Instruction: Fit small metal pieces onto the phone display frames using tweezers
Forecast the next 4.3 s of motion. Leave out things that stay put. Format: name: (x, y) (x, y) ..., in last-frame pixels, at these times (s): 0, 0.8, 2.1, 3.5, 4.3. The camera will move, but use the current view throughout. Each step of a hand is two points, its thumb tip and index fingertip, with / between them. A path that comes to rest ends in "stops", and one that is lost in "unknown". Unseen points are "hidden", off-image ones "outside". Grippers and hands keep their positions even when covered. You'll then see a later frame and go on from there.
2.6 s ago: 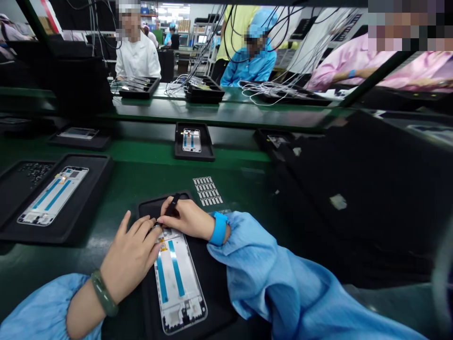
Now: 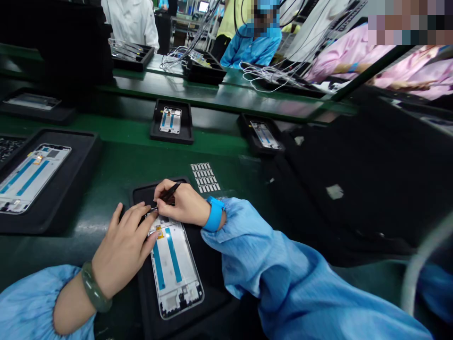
black tweezers: (166, 195) (172, 196) (160, 192) (178, 181) (190, 148)
black tray with phone display frame: (175, 261) (175, 261) (175, 261) (175, 261) (167, 201)
black tray with phone display frame: (171, 121) (171, 121) (171, 121) (171, 121) (144, 113)
left hand: (156, 232)/(159, 214) (159, 243)/(159, 214) (160, 242)/(160, 213) (157, 240)/(160, 215) (140, 139)/(138, 130)
right hand: (159, 201)/(156, 199) (160, 202)/(158, 199) (153, 201)/(150, 199) (161, 186)/(160, 186) (190, 150)/(185, 146)

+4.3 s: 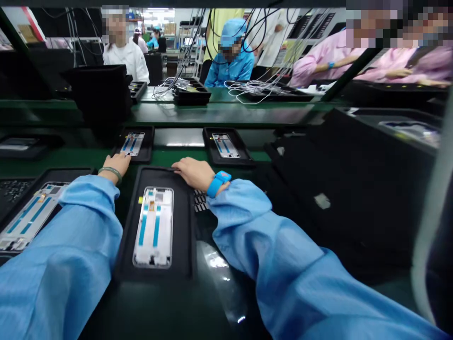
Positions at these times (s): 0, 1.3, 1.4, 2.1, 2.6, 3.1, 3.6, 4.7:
black tweezers: (177, 170) (229, 190) (231, 188) (219, 212) (240, 206) (240, 204) (243, 209) (245, 208)
clear sheet of small metal pieces: (201, 202) (201, 202) (201, 202) (205, 202) (220, 213) (216, 226) (218, 233) (226, 239)
black tray with phone display frame: (155, 225) (174, 143) stops
black tray with phone display frame: (133, 144) (168, 255) (174, 275) stops
right hand: (177, 172)/(172, 169) (219, 185)/(218, 191) (226, 184)/(218, 189) (217, 217)/(210, 201) (224, 208)/(223, 208) (224, 206)/(222, 210) (224, 210)/(221, 213) (225, 212)/(225, 215)

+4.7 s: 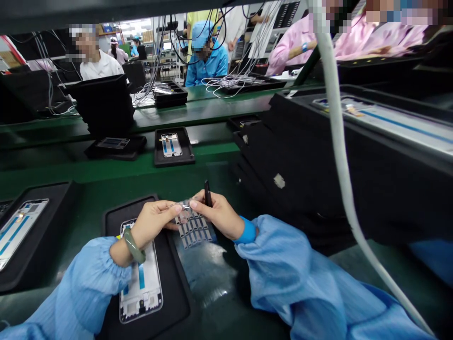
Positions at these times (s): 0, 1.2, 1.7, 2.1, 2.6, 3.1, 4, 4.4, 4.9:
black tweezers: (208, 196) (208, 198) (205, 197) (228, 186) (230, 179) (222, 180) (201, 188) (203, 186) (168, 189)
clear sheet of small metal pieces: (193, 228) (194, 223) (191, 225) (179, 177) (179, 179) (173, 201) stops
small metal piece: hidden hidden hidden hidden hidden hidden hidden (187, 200) (150, 210)
left hand: (184, 206)/(185, 209) (185, 203)/(183, 207) (183, 206)/(180, 211) (170, 189)/(170, 181) (188, 214)/(188, 183) outside/(238, 284) (185, 223)/(191, 212) (184, 224)/(192, 213) (152, 214)/(151, 219)
right hand: (189, 203)/(193, 206) (190, 200)/(192, 207) (189, 202)/(189, 207) (220, 175)/(208, 177) (229, 170)/(214, 182) (205, 180)/(210, 183) (189, 189)/(194, 192) (193, 185)/(194, 184) (150, 192)/(152, 186)

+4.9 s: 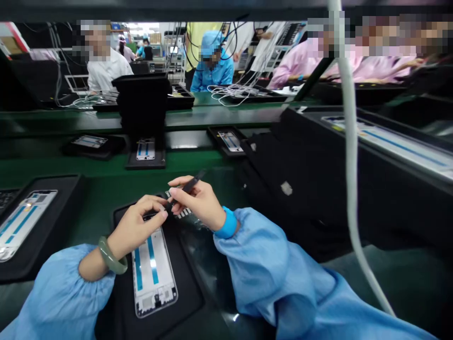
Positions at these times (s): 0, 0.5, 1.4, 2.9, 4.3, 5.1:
black tweezers: (185, 189) (157, 192) (151, 203) (150, 200) (139, 210) (147, 204)
small metal piece: (167, 208) (136, 210) (133, 221) (134, 219) hidden (132, 221)
left hand: (166, 212)/(163, 217) (134, 241)/(136, 220) (132, 250)/(130, 235) (131, 247)/(139, 225) stops
right hand: (169, 191)/(169, 185) (142, 194)/(145, 193) (138, 206)/(140, 205) (138, 205)/(137, 199) (131, 213)/(125, 208) (135, 210)/(132, 205)

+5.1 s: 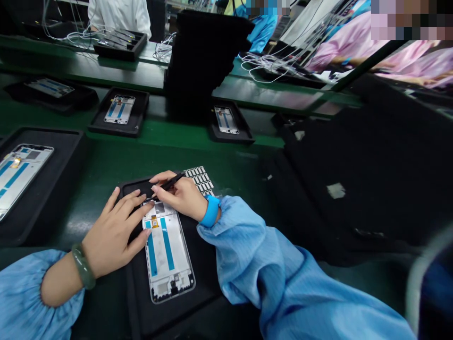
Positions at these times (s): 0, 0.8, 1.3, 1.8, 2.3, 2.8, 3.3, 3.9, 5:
black tweezers: (168, 184) (165, 187) (165, 184) (155, 195) (189, 159) (179, 151) (200, 132) (230, 181) (240, 180)
black tray with phone display frame: (168, 248) (168, 248) (168, 248) (168, 248) (168, 248) (165, 211) (148, 103) stops
black tray with phone display frame: (120, 110) (120, 110) (120, 110) (120, 110) (120, 110) (97, 105) (89, 108) (157, 251) (167, 253)
left hand: (147, 230)/(154, 206) (147, 230)/(155, 204) (151, 229)/(154, 204) (150, 229)/(153, 204) (155, 233)/(160, 209) (108, 133)/(106, 125) (106, 157)/(110, 158) (202, 281)/(197, 267) (215, 233)/(219, 207)
right hand: (154, 189)/(149, 182) (151, 190)/(147, 186) (154, 185)/(150, 181) (149, 192)/(145, 191) (174, 161)/(168, 166) (179, 153)/(176, 152) (198, 122)/(191, 132) (220, 180)/(222, 179) (225, 180)/(227, 182)

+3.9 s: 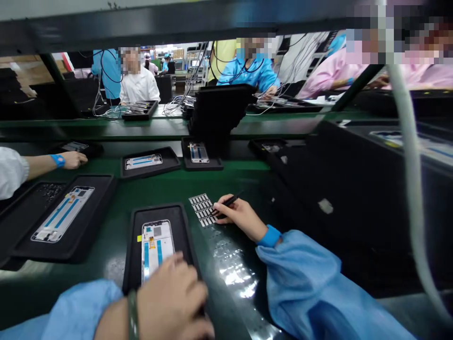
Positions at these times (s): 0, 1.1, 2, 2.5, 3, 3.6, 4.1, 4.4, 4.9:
black tweezers: (225, 205) (236, 205) (233, 208) (240, 208) (235, 208) (226, 195) (193, 196) (187, 198) (177, 204)
black tray with phone display frame: (160, 260) (171, 269) stops
small metal piece: hidden hidden hidden hidden (218, 222) (202, 209) (183, 213) (174, 216) (159, 219)
left hand: (205, 302)/(201, 288) (217, 256)/(221, 231) (219, 234)/(215, 216) (219, 225)/(219, 222) (219, 225)/(220, 225) (201, 211)/(200, 217) (172, 218)/(174, 222) (170, 219)/(172, 223) (154, 248)/(156, 231)
right hand: (215, 204)/(220, 204) (221, 205)/(226, 207) (221, 204)/(227, 208) (227, 205)/(231, 208) (223, 205)/(226, 205) (210, 195)/(209, 189) (177, 204)/(175, 197) (171, 208)/(169, 200) (163, 206)/(167, 206)

